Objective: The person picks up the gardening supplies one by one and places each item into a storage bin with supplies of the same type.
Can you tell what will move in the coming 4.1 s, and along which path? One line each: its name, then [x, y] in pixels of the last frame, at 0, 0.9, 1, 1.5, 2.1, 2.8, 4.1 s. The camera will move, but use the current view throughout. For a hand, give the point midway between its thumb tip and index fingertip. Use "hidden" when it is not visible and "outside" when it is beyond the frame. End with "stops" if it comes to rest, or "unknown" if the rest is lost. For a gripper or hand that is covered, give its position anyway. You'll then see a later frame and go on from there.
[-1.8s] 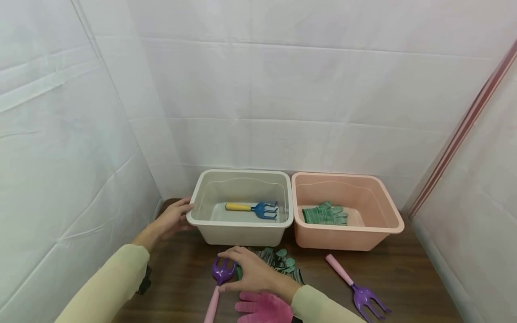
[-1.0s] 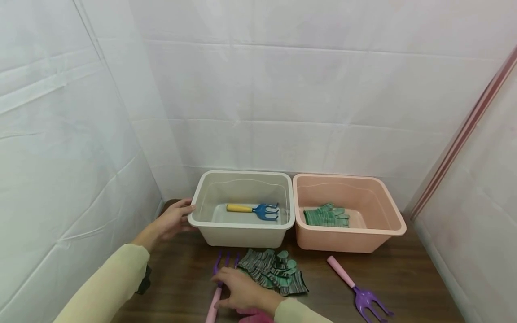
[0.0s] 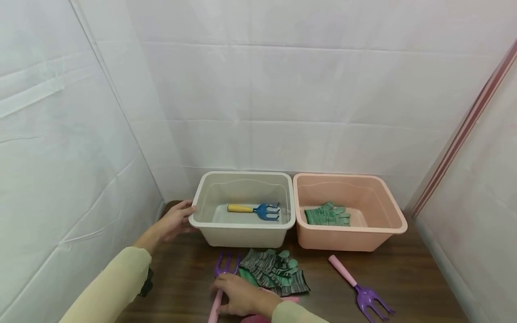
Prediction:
purple hand rake with pink handle: [220, 292] [222, 291] [222, 291] [221, 292] [221, 292] [214, 287] [258, 244]
right hand: [211, 295] [215, 296] [215, 296] [216, 296] [214, 295] [206, 289] [241, 241]

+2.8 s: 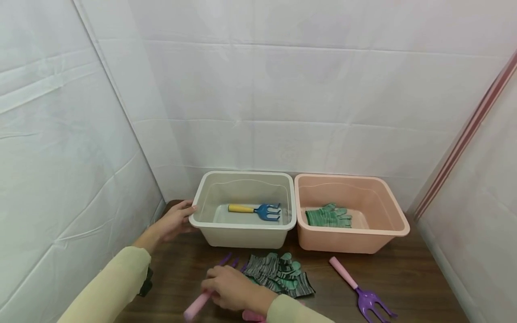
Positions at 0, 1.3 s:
purple hand rake with pink handle: [213, 287] [259, 245]
right hand: [205, 289] [241, 242]

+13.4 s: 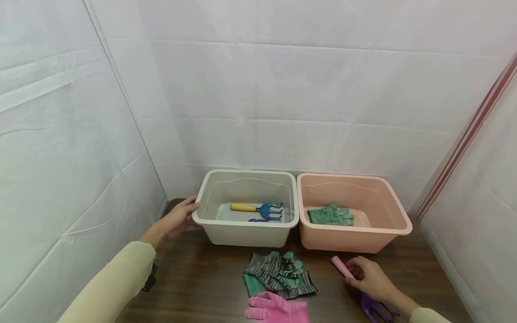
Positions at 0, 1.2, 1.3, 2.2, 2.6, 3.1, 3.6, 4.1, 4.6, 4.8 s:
purple hand rake with pink handle: [360, 287] [358, 287] [358, 286] [344, 272] [338, 270] [332, 269] [324, 263] [321, 257] [318, 255] [315, 251]
right hand: [336, 267] [337, 270] [336, 270] [319, 258] [313, 258] [305, 259] [300, 253] [296, 248] [293, 248] [290, 244]

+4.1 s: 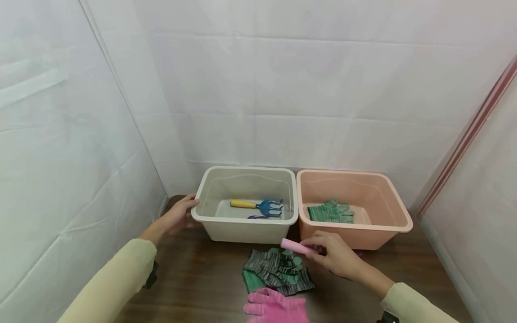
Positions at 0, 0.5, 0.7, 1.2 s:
purple hand rake with pink handle: [320, 255] [316, 253] [314, 248] [304, 233]
right hand: [295, 245] [291, 245] [289, 241] [281, 227]

